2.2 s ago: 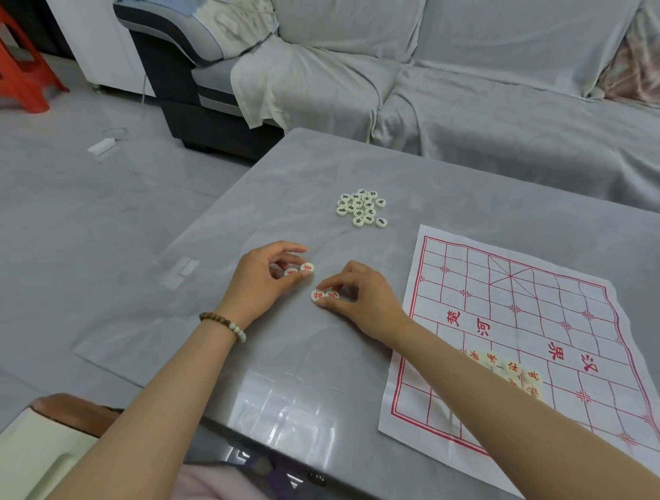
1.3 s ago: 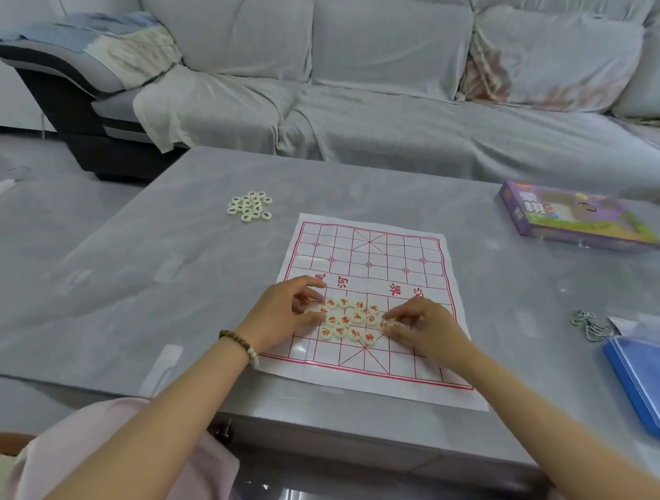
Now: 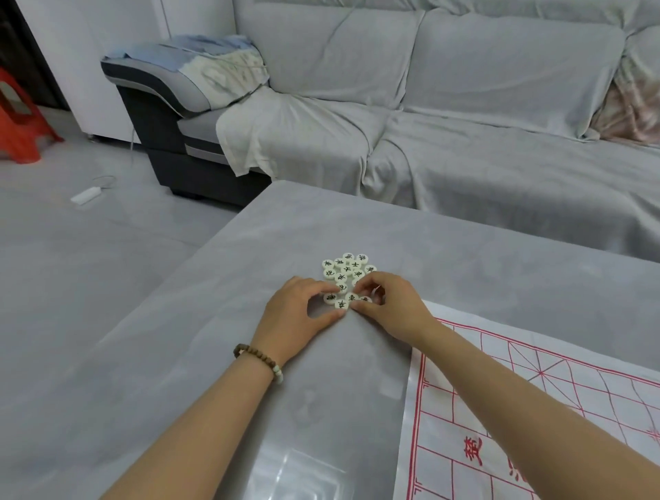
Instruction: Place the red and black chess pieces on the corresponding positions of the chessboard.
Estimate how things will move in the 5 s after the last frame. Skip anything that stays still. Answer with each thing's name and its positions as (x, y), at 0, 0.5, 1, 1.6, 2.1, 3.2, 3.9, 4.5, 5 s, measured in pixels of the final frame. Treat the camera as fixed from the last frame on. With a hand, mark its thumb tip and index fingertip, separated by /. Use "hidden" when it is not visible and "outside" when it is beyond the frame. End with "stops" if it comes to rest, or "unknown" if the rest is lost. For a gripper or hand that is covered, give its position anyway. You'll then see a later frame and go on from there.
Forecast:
pair of black chess pieces: (336, 301) (344, 310) (369, 314) (518, 384) hidden (525, 386) stops
pair of black chess pieces: (358, 299) (400, 303) (484, 341) (571, 400) hidden (565, 399) stops
pair of black chess pieces: hidden hidden hidden hidden hidden (332, 349) (326, 355) (355, 356) (518, 404)
pair of black chess pieces: hidden hidden hidden hidden hidden (365, 351) (363, 356) (417, 360) (578, 430)
left hand: (346, 309)/(342, 287) (345, 312)/(350, 300) (385, 320)/(385, 297) (543, 395)/(545, 364) (389, 316)/(358, 261) (342, 361)/(340, 323) (348, 367)/(341, 341) (372, 367)/(363, 349) (542, 420)/(531, 389)
right hand: (351, 302)/(353, 292) (390, 306)/(391, 298) (470, 341)/(469, 330) (555, 399)/(546, 379) (446, 318)/(441, 292) (363, 366)/(350, 331) (356, 363)/(349, 345) (411, 363)/(405, 354) (574, 430)/(560, 418)

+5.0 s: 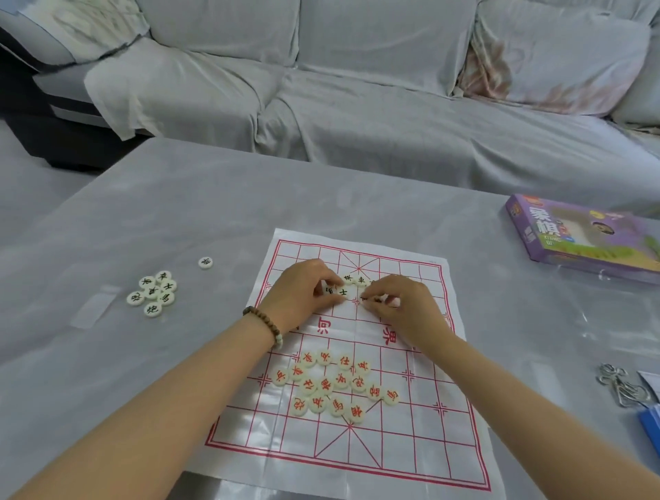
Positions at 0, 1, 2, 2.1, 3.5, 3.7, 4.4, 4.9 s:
pair of black chess pieces: (143, 295) (143, 295) (149, 292) (152, 291) hidden (339, 291) stops
pair of black chess pieces: hidden hidden (210, 288) (210, 289) (353, 292) (365, 297) stops
pair of black chess pieces: hidden hidden (175, 279) (175, 279) (175, 279) (166, 283) (135, 300) (155, 299)
left hand: (346, 296)/(345, 279) (161, 314)/(151, 266) (162, 296)/(162, 275) (166, 294)/(166, 275) (303, 289)/(297, 262) (212, 272)/(213, 268) (146, 313)/(152, 283) (165, 305)/(167, 283)
right hand: (367, 299)/(361, 294) (189, 270)/(181, 253) (194, 292)/(191, 284) (194, 292)/(191, 284) (327, 294)/(327, 286) (254, 296)/(254, 285) (161, 314)/(171, 290) (171, 306)/(179, 297)

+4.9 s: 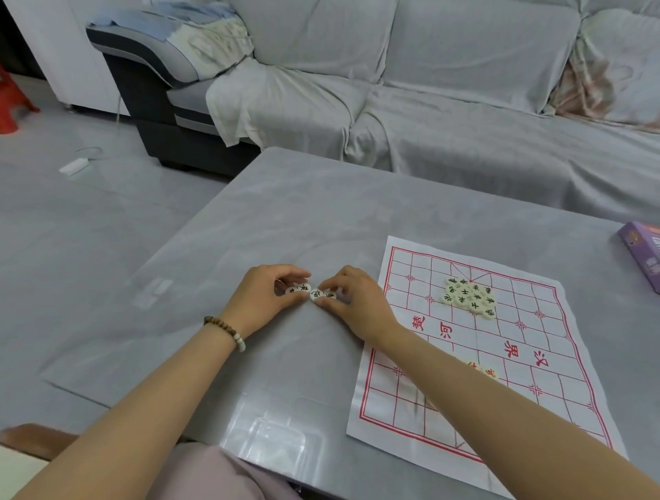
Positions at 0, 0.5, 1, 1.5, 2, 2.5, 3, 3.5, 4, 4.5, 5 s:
pair of black chess pieces: (299, 288) (409, 275) (433, 283) stops
pair of black chess pieces: (323, 295) (495, 281) (510, 305) stops
red soldier chess piece: hidden (488, 373) (488, 373) (488, 373) (509, 381) (530, 389) (581, 401) (599, 406) (602, 409) stops
left hand: (309, 294)/(313, 275) (420, 280)/(425, 264) (433, 278)/(429, 261) (486, 397)/(465, 340) (506, 406)/(485, 347) (545, 418)/(515, 358) (582, 446)/(548, 362) (579, 447)/(547, 362) (504, 403)/(458, 332) (470, 410)/(447, 339) (486, 395)/(456, 339)
right hand: (315, 295)/(317, 288) (487, 283)/(487, 275) (513, 306)/(509, 294) (530, 387)/(513, 368) (545, 405)/(510, 374) (533, 396)/(525, 376) (576, 404)/(574, 385) (591, 410)/(589, 394) (550, 392)/(545, 376) (480, 386)/(477, 367) (485, 372)/(486, 357)

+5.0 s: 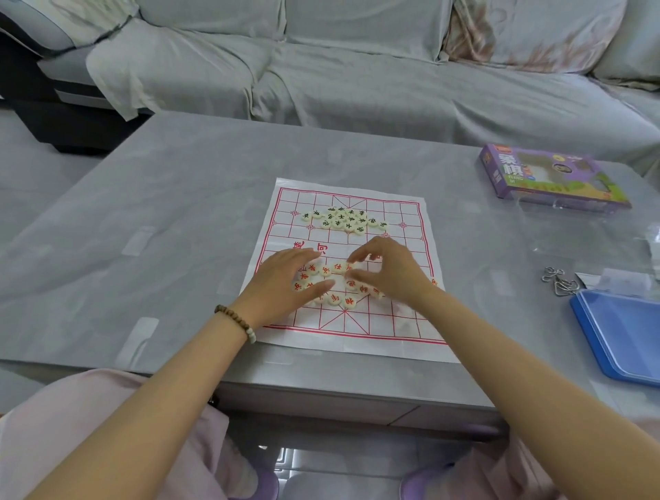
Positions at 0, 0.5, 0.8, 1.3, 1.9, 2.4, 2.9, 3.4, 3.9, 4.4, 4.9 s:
red soldier chess piece: (350, 268) (403, 273) (395, 274) (393, 277) stops
red cannon chess piece: hidden hidden hidden (352, 285) (393, 262) (420, 301) stops
red soldier chess piece: hidden hidden hidden hidden hidden hidden hidden (330, 269) (330, 269) (326, 258) (370, 246)
left hand: (334, 282)/(323, 251) (381, 273)/(374, 247) (371, 270)/(367, 248) (322, 261)/(321, 249) (349, 268)/(351, 254) (395, 282)/(382, 257) (386, 300)/(372, 264) (345, 308)/(323, 252) (322, 308)/(304, 258) (324, 283)/(313, 254) (371, 309)/(376, 284)
right hand: (344, 271)/(347, 260) (393, 276)/(396, 266) (390, 279)/(388, 260) (373, 275)/(372, 262) (387, 263)/(387, 251) (415, 301)/(418, 282) (412, 297)/(408, 283) (368, 293)/(362, 270) (339, 278)/(333, 264) (322, 259)/(321, 249) (363, 246)/(363, 242)

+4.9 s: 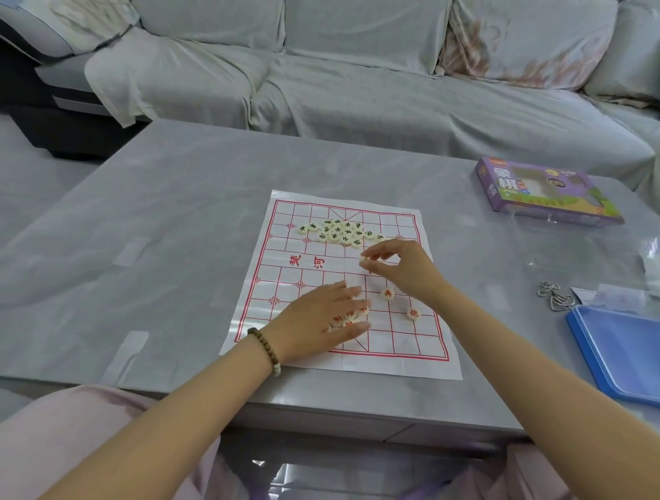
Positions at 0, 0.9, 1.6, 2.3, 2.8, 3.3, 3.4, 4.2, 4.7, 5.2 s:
red soldier chess piece: (366, 259) (345, 287) hidden hidden (345, 289) stops
red chariot chess piece: hidden hidden hidden (250, 308) (235, 337) stops
red chariot chess piece: hidden hidden hidden (300, 292) (262, 308) (264, 308) (274, 296) (442, 355) (450, 360) (450, 360)
left hand: (367, 325)/(372, 298) (301, 287)/(301, 269) (291, 301)/(302, 275) (262, 316)/(251, 303) (241, 351)/(240, 327) (240, 352)/(239, 328) (244, 344)/(242, 315) (425, 358)/(422, 332) (425, 359)/(423, 331) (380, 316)/(376, 296)
right hand: (359, 259)/(360, 255) (339, 291)/(340, 280) (321, 293)/(326, 282) (294, 290)/(297, 279) (253, 309)/(255, 294) (256, 309)/(260, 297) (270, 299)/(270, 286) (436, 366)/(433, 347) (444, 366)/(441, 351) (441, 338)/(439, 322)

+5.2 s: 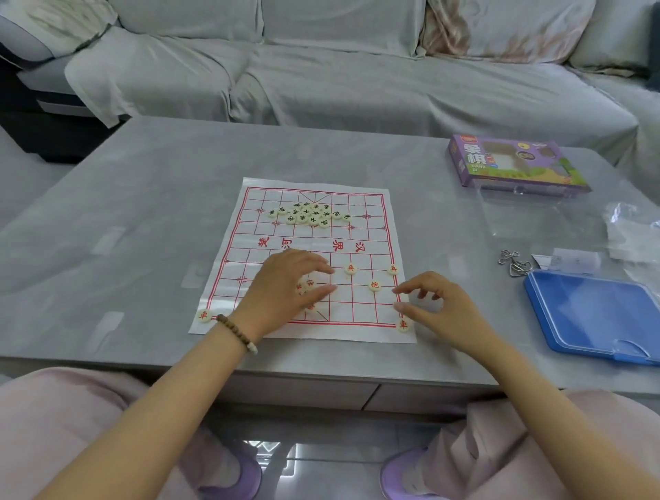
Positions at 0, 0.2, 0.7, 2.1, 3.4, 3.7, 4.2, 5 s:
red horse chess piece: hidden (320, 292) (320, 292) (378, 322) (372, 326) (372, 326) (372, 326) hidden
red soldier chess piece: hidden (271, 290) (271, 290) hidden (265, 262) stops
red cannon chess piece: hidden (272, 302) (272, 302) (272, 302) (272, 302) (272, 302) (273, 302) (234, 285)
left hand: (335, 286)/(335, 268) (277, 270)/(276, 255) (279, 312)/(276, 279) (340, 324)/(338, 293) (271, 264)/(268, 247) (270, 264)/(269, 251) (276, 307)/(276, 287) (243, 290)/(239, 267)
right hand: (395, 304)/(393, 290) (353, 281)/(351, 270) (316, 298)/(314, 284) (368, 326)/(378, 312) (298, 261)/(302, 258) (301, 260)/(303, 257) (303, 268)/(305, 262) (289, 278)/(289, 272)

